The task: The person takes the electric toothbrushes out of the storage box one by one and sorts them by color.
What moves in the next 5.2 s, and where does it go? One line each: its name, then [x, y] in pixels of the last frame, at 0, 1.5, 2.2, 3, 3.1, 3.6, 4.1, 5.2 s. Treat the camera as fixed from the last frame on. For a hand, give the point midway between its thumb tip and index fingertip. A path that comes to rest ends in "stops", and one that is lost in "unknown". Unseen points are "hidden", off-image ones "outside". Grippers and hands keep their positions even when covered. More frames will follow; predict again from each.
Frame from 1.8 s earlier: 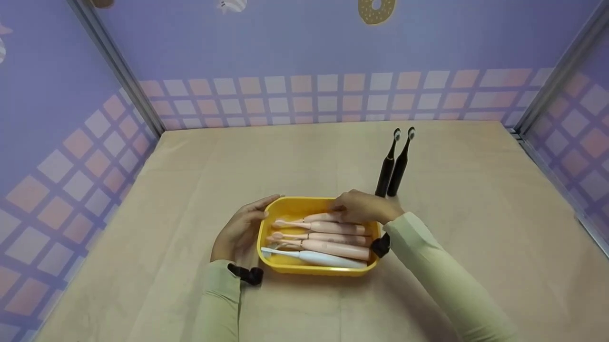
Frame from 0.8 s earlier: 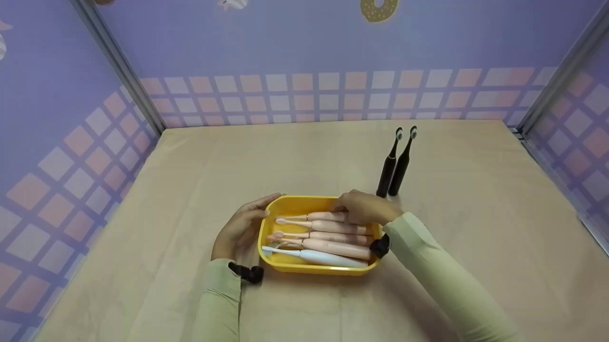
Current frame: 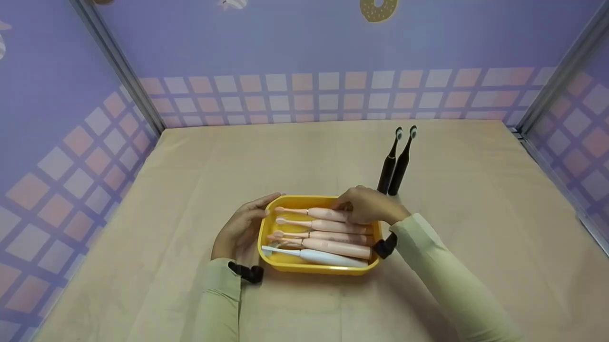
pink electric toothbrush: [321, 213] [337, 181] [368, 165] [409, 161] [414, 161] [430, 162] [449, 162] [472, 166]
right hand: [335, 210] [350, 191] [370, 180] [403, 173] [408, 173] [423, 172] [439, 170] [459, 172]

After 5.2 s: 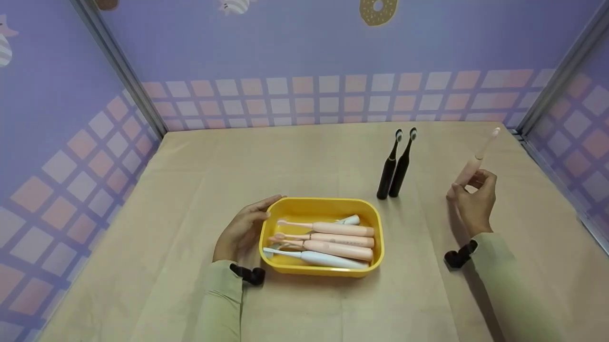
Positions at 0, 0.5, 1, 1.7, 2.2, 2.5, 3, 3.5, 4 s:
right hand: [460, 174] [462, 175] [462, 177] [458, 177] [460, 173] [465, 172] [468, 169] [471, 166] [439, 166]

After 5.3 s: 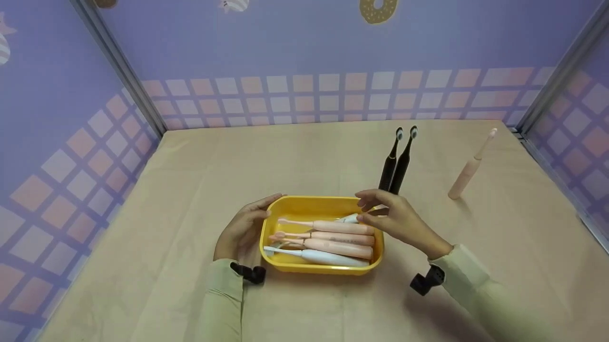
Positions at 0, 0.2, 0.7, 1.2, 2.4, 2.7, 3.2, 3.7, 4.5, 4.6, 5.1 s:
pink electric toothbrush: [320, 244] [320, 244] [320, 244] [320, 244] [320, 244] [320, 245] [321, 244] [320, 243] [322, 232] [323, 230] [330, 217]
right hand: [353, 204] [346, 217] [340, 234] [339, 243] [345, 247] [346, 246] [349, 245] [346, 246] [344, 236] [344, 234] [349, 225]

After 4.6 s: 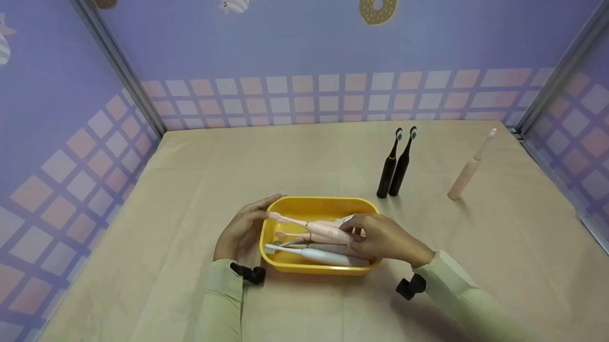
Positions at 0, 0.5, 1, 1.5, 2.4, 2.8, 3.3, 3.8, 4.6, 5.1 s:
pink electric toothbrush: [323, 230] [329, 217] [340, 201] [354, 189] [392, 177] [419, 173] [443, 174] [462, 173] [477, 173] [481, 177]
right hand: [344, 234] [349, 226] [356, 217] [365, 208] [396, 197] [415, 190] [433, 190] [447, 187] [460, 187] [466, 188]

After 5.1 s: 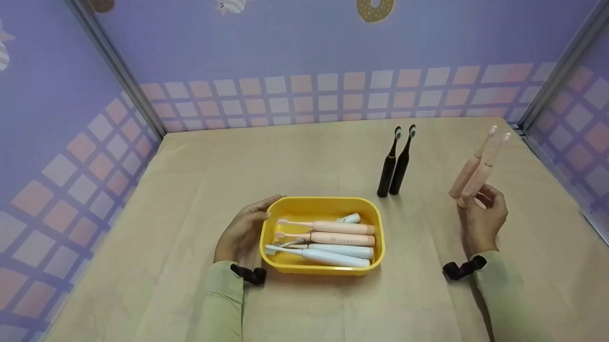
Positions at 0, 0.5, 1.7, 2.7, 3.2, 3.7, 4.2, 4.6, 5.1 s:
right hand: [467, 185] [468, 185] [476, 182] [451, 170] [408, 180] [378, 190] [353, 203] [343, 213] [335, 220]

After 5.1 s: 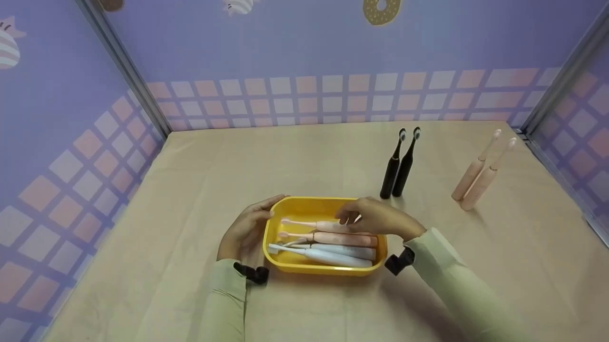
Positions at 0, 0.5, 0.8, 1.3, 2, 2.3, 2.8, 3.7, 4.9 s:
right hand: [339, 221] [332, 228] [330, 233] [327, 233] [340, 234] [338, 237] [338, 234] [343, 235] [338, 231]

